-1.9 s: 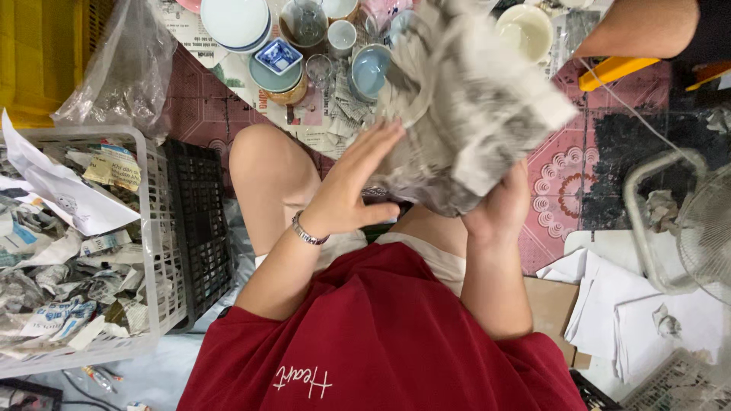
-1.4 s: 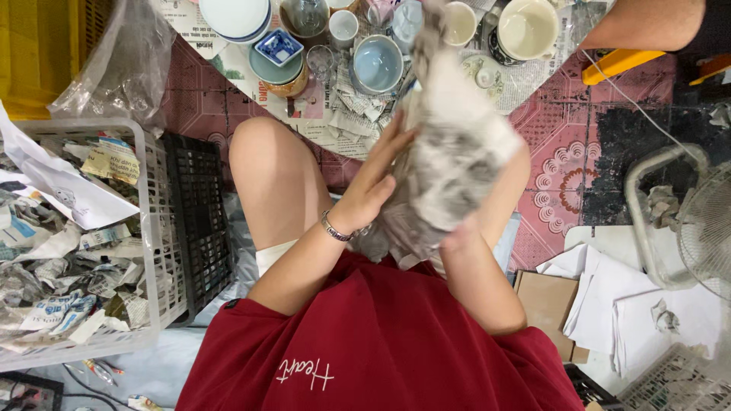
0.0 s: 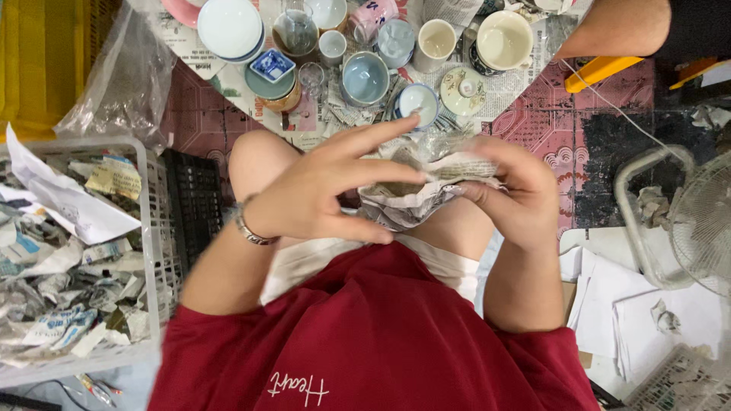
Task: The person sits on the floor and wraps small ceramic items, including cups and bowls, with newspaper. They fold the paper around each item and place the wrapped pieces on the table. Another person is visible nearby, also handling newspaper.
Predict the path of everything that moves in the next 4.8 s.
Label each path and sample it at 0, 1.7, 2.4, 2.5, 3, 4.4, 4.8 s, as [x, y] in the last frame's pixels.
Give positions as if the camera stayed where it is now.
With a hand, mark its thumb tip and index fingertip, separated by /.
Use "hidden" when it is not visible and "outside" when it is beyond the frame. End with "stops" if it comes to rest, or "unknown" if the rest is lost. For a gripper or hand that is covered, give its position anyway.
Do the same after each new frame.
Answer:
crumpled newspaper sheet: [425, 183] [424, 144] [458, 172] [463, 165] [486, 181] [376, 174] [369, 177]
right hand: [462, 188]/[473, 144] [455, 173]/[457, 146] [468, 170]/[476, 134] [470, 174]/[478, 137] [484, 187]/[515, 163] [412, 159]/[403, 149] [407, 175]/[395, 163]

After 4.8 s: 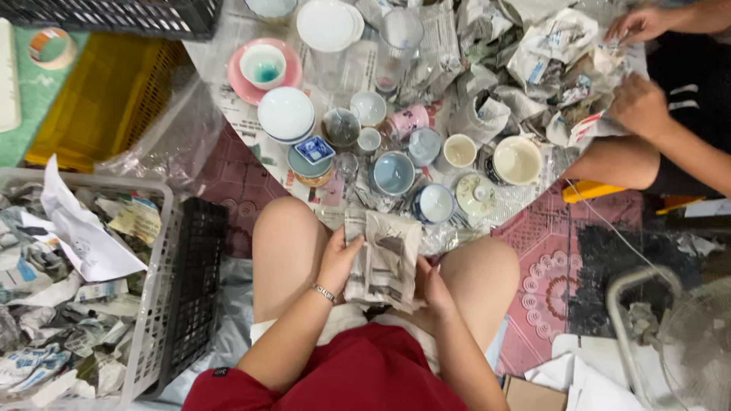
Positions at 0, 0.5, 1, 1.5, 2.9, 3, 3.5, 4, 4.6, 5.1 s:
crumpled newspaper sheet: [382, 260] [387, 261] [398, 252] [394, 251] [395, 243] [397, 245] [398, 246] [399, 245] [392, 242] [392, 253]
left hand: [363, 236]/[365, 223] [364, 248]/[363, 234] [378, 252]/[377, 253] [377, 255]/[379, 254] [381, 255]/[382, 254] [382, 256]/[383, 257] [381, 256]/[382, 257] [382, 256]/[383, 256] [378, 252]/[379, 249] [375, 263]/[376, 258]
right hand: [418, 263]/[406, 248] [402, 271]/[400, 262] [397, 268]/[400, 251] [395, 269]/[397, 249] [395, 266]/[397, 248] [396, 266]/[397, 250] [396, 267]/[397, 251] [395, 267]/[398, 249] [403, 267]/[407, 247] [414, 270]/[421, 238]

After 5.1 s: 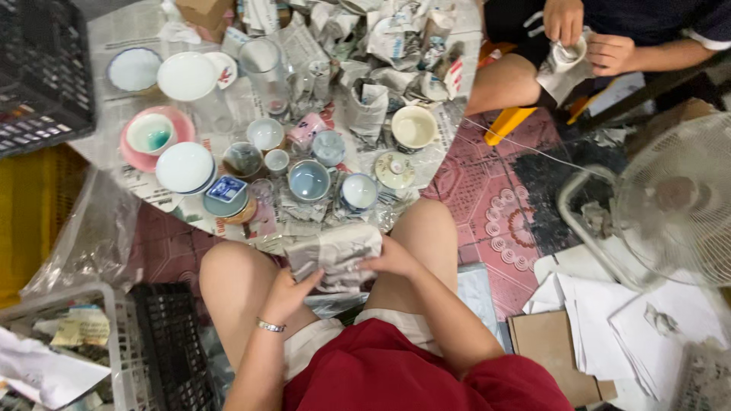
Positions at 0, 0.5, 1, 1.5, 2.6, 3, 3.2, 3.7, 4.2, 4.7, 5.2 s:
left hand: [319, 273]/[320, 268] [305, 266]/[301, 259] [304, 266]/[301, 256] [303, 264]/[299, 253] [306, 259]/[302, 254] [309, 256]/[305, 255] [311, 255]/[307, 255] [311, 255]/[308, 251] [312, 256]/[308, 251] [315, 261]/[311, 247] [290, 259]/[280, 234]
right hand: [361, 264]/[356, 232] [349, 271]/[342, 257] [351, 271]/[340, 254] [347, 265]/[337, 251] [351, 255]/[347, 253] [353, 251]/[349, 250] [354, 248]/[349, 244] [354, 250]/[348, 244] [352, 250]/[346, 238] [350, 249]/[341, 236] [351, 270]/[342, 251]

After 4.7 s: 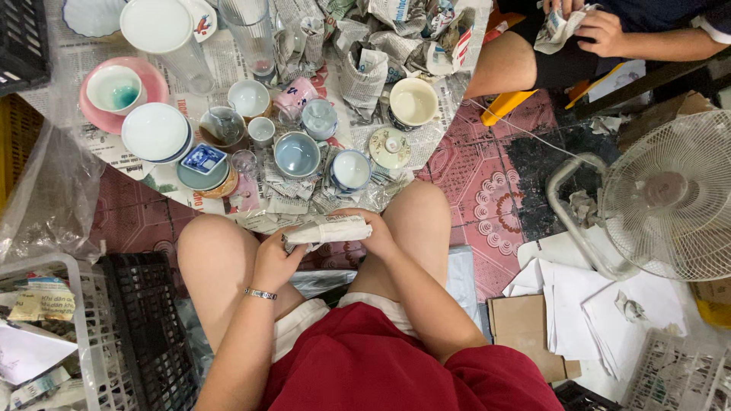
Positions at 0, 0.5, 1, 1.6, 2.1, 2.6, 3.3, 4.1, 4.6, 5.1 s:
crumpled newspaper sheet: [328, 232] [315, 242] [284, 210] [300, 226] [286, 228] [332, 250] [321, 261] [321, 243] stops
left hand: [305, 244]/[301, 228] [278, 242]/[267, 215] [276, 229]/[262, 203] [262, 248]/[261, 240] [256, 260]/[256, 258] [300, 277]/[288, 283] [303, 283]/[303, 260] [313, 275]/[303, 240] [305, 251]/[278, 226] [303, 243]/[286, 235]
right hand: [343, 231]/[333, 216] [344, 256]/[335, 237] [322, 215]/[308, 193] [328, 204]/[318, 181] [314, 211]/[306, 198] [367, 273]/[364, 258] [361, 260]/[346, 244] [350, 260]/[339, 245] [346, 239]/[343, 227] [343, 225]/[352, 228]

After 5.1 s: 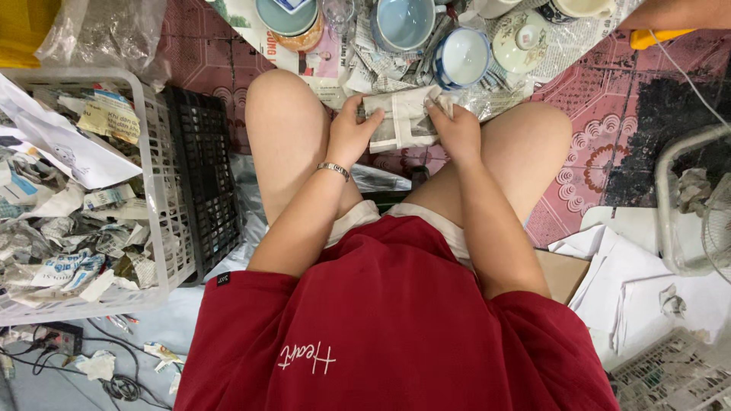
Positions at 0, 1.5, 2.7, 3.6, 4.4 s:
crumpled newspaper sheet: [403, 118] [411, 152] [403, 177] [401, 172] [397, 157]
left hand: [380, 112]/[364, 97] [401, 144]/[388, 96] [408, 161]/[408, 148] [400, 140]/[395, 137] [388, 132]/[381, 134]
right hand: [431, 107]/[436, 115] [421, 149]/[416, 138] [400, 169]/[396, 151] [396, 165]/[402, 151] [404, 160]/[408, 152]

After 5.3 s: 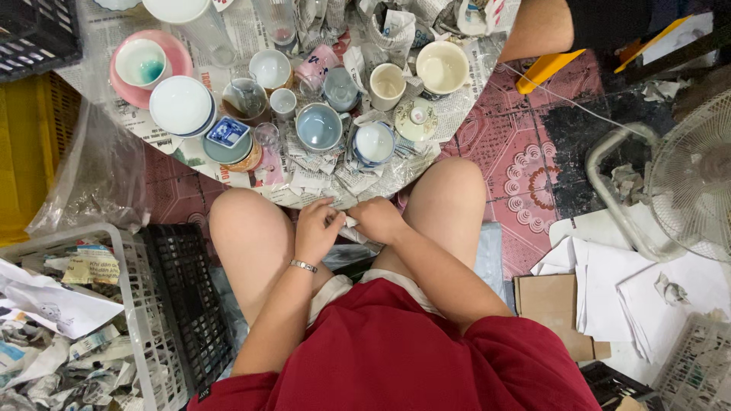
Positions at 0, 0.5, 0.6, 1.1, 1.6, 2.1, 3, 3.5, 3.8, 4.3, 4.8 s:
crumpled newspaper sheet: [348, 227] [347, 228] [346, 227] [352, 218] [348, 226] [352, 202] [356, 201] [361, 202] [337, 238] [304, 251] [335, 223]
left hand: [341, 215]/[335, 219] [336, 208]/[331, 213] [340, 213]/[331, 219] [319, 200]/[321, 203] [331, 207]/[328, 211] [338, 213]/[331, 201] [338, 212]/[333, 201] [330, 230]/[335, 206] [326, 271]/[323, 253] [310, 297]/[314, 277] [322, 296]/[322, 278]
right hand: [358, 226]/[356, 219] [356, 227]/[352, 218] [357, 227]/[355, 218] [360, 214]/[358, 205] [355, 225]/[352, 215] [368, 191]/[365, 191] [366, 197]/[364, 188] [380, 195]/[381, 177] [364, 233]/[380, 191] [340, 296]/[340, 253] [391, 239]/[387, 213]

